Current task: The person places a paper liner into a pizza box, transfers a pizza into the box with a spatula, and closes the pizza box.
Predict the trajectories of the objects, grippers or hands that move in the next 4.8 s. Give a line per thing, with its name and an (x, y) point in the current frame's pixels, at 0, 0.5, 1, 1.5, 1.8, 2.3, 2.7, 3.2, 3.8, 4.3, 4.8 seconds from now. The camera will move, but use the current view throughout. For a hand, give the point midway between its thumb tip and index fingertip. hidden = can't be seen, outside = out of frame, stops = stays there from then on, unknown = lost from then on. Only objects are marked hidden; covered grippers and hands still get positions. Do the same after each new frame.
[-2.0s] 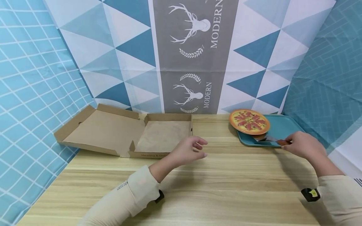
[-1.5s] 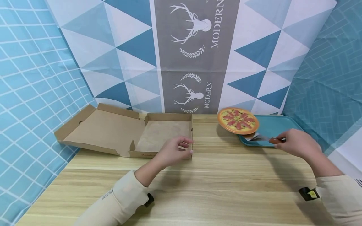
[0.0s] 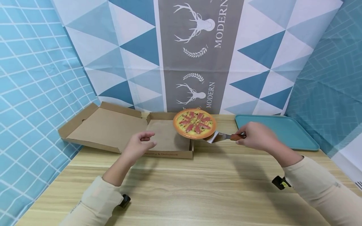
round toy pizza: (195, 124) (184, 127) (177, 130) (175, 130) (175, 129) (174, 130) (172, 130) (169, 131) stops
metal spatula with wooden handle: (217, 137) (207, 139) (199, 141) (196, 140) (196, 138) (194, 137) (192, 136) (188, 137) (186, 138) (185, 135) (190, 134)
left hand: (151, 139) (138, 140) (129, 142) (133, 145) stops
right hand: (234, 142) (223, 144) (214, 143) (211, 143) (210, 141) (209, 138) (206, 136) (202, 135) (200, 136) (200, 128) (204, 121)

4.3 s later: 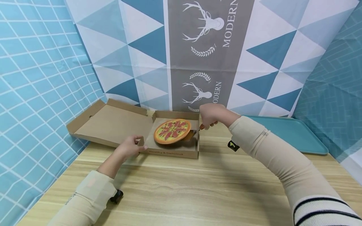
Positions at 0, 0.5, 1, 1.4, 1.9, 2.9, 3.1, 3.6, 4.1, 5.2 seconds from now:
metal spatula with wooden handle: (191, 134) (196, 133) (204, 131) (208, 129) (214, 129) (217, 135) (215, 134) (219, 134) (226, 136) (241, 136)
left hand: (140, 143) (140, 143) (140, 143) (140, 143) (140, 143) (140, 142) (140, 139) (147, 136) (157, 141) (168, 145)
right hand: (207, 127) (211, 121) (218, 115) (221, 111) (233, 113) (240, 135) (240, 136) (243, 137) (249, 139) (266, 142)

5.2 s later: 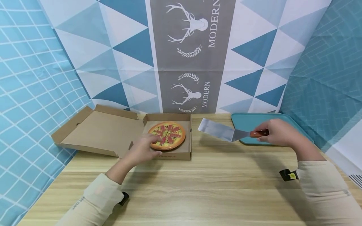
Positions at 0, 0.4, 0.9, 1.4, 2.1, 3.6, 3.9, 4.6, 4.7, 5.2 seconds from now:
metal spatula with wooden handle: (231, 134) (239, 133) (251, 131) (259, 132) (267, 132) hidden (275, 133) stops
left hand: (158, 148) (161, 148) (163, 150) (162, 151) (161, 151) (160, 151) (159, 152) (154, 146) (154, 144) (137, 131)
right hand: (254, 138) (262, 140) (274, 140) (280, 143) (286, 144) unknown

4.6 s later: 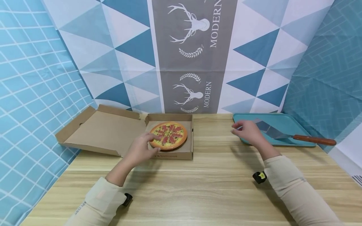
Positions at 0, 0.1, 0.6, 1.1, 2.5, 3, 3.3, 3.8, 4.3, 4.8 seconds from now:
round toy pizza: (168, 136) (168, 136) (168, 136) (168, 136) (168, 136) (168, 136) (168, 136) (170, 138) (172, 141) (172, 142)
cardboard pizza box: (134, 134) (134, 134) (134, 134) (134, 134) (134, 134) (134, 134) (134, 133) (136, 131) (138, 130) (142, 130)
left hand: (156, 145) (156, 144) (139, 131) (113, 125) (69, 145) unknown
right hand: (230, 129) (225, 129) (206, 132) (197, 132) (189, 132) (188, 137) (189, 137) (191, 141) (193, 146) (194, 149)

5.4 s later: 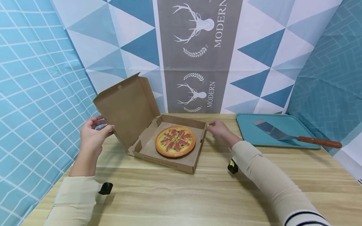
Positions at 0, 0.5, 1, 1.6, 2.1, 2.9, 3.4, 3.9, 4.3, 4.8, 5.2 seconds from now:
round toy pizza: (175, 141) (176, 142) (179, 145) (184, 148) (184, 149) (184, 150) (184, 149) (187, 150) (189, 150) (190, 150) (189, 144)
cardboard pizza box: (149, 126) (152, 126) (161, 127) (169, 128) (172, 128) (175, 128) (178, 127) (184, 127) (188, 126) (188, 125) (188, 120)
left hand: (105, 122) (110, 120) (121, 117) (128, 114) (138, 124) (139, 122) (143, 123) (150, 119) (154, 117) (157, 116) (159, 106)
right hand: (205, 127) (205, 129) (211, 137) (218, 144) (215, 149) (213, 152) (213, 151) (216, 116) (210, 110) (213, 101) (214, 96)

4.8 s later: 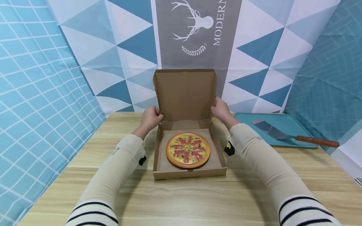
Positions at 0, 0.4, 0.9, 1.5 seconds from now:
left hand: (155, 116) (157, 105) stops

